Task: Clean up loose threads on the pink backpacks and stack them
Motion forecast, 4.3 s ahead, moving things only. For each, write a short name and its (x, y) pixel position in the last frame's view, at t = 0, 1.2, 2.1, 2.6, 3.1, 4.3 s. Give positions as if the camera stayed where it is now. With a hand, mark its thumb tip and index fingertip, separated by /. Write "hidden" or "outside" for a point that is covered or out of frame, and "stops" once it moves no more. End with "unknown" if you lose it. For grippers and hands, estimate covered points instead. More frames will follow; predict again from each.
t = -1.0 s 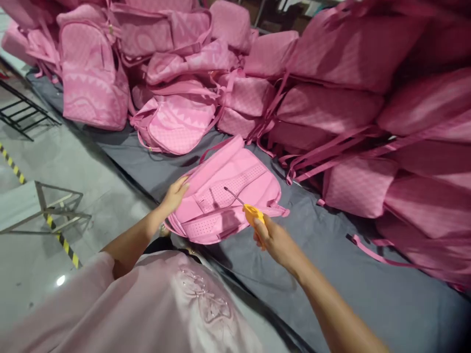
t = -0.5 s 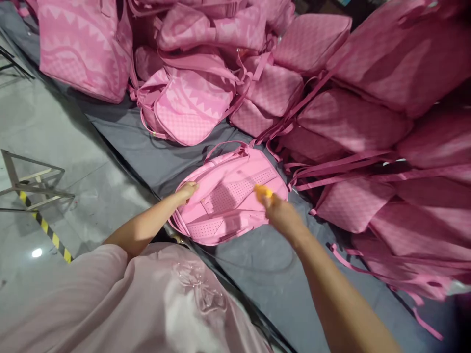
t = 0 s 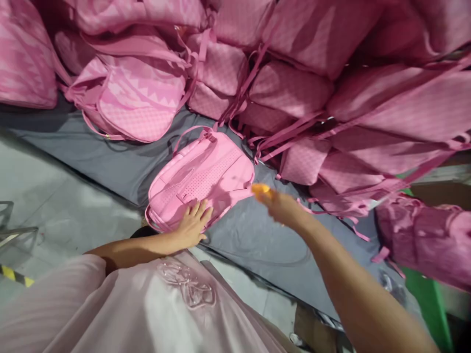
yellow air blow gun: (261, 191) (224, 257) (209, 237) (214, 250) (186, 256) (194, 271)
pink patterned backpack: (200, 182) (210, 183) (216, 178) (218, 177) (220, 179) (218, 184)
left hand: (203, 229)/(210, 206) (163, 179)/(167, 181) (173, 171)/(186, 184) (175, 170)/(191, 184) (183, 169)/(191, 182) (176, 237)/(177, 236)
right hand: (258, 202)/(258, 207) (224, 264)/(226, 267) (204, 242)/(207, 247) (210, 258)/(210, 260) (183, 257)/(184, 262) (193, 278)/(190, 277)

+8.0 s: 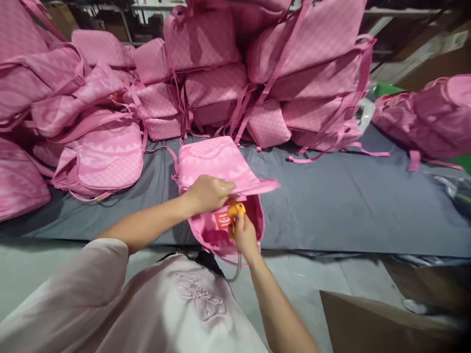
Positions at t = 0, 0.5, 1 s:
yellow air blow gun: hidden (214, 237) (255, 197)
left hand: (229, 195)/(228, 194) (225, 180)/(229, 180) (217, 170)/(213, 176)

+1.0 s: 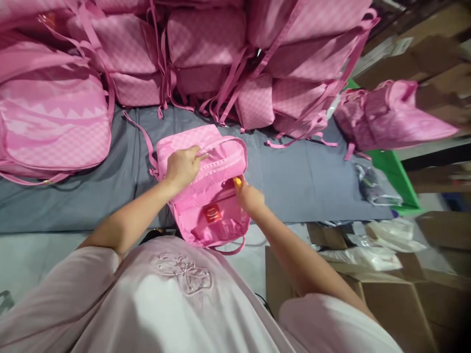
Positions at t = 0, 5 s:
yellow air blow gun: (238, 182) (258, 216)
pink patterned backpack: (204, 186) (319, 188)
pink patterned backpack: (53, 126) (208, 169)
left hand: (207, 157)/(201, 163) (141, 169)/(146, 168)
right hand: (239, 188)/(242, 189) (248, 224)/(239, 217)

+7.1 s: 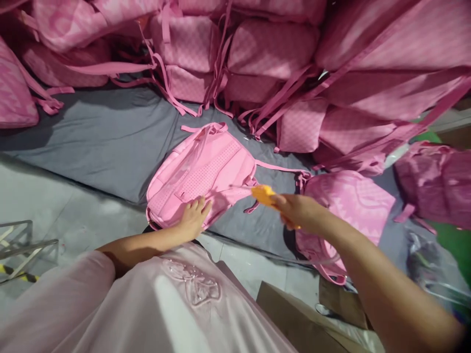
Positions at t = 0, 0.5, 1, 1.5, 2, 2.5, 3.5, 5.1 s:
yellow air blow gun: (263, 195) (292, 208) (240, 251) (201, 231) (213, 224) (215, 227) (184, 254) (196, 262)
pink patterned backpack: (200, 179) (208, 178) (209, 177) (210, 176) (215, 173) (215, 168) (213, 168) (210, 164)
left hand: (204, 223)/(211, 201) (210, 201)/(210, 192) unknown
right hand: (279, 190)/(282, 205) (299, 215)/(301, 231) (245, 264)/(245, 269) (200, 240)/(203, 245) (209, 227)/(211, 232) (212, 228)/(215, 231) (183, 271)/(182, 275) (195, 270)/(191, 272)

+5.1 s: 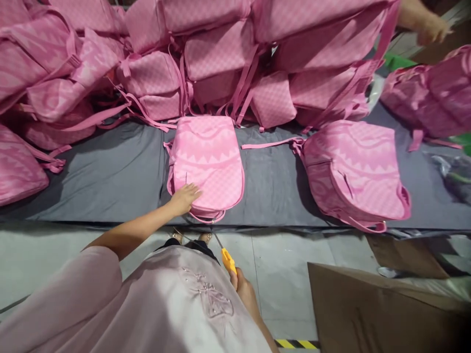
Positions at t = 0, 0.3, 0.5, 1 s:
yellow air blow gun: (229, 262) (247, 237) (241, 238) (227, 239)
pink patterned backpack: (207, 165) (217, 179) (227, 183) (218, 178)
left hand: (189, 201)/(203, 189) (210, 169)/(217, 170) (239, 198)/(242, 199) (223, 173)/(224, 174)
right hand: (230, 270)/(228, 275) (248, 247)/(241, 254) unknown

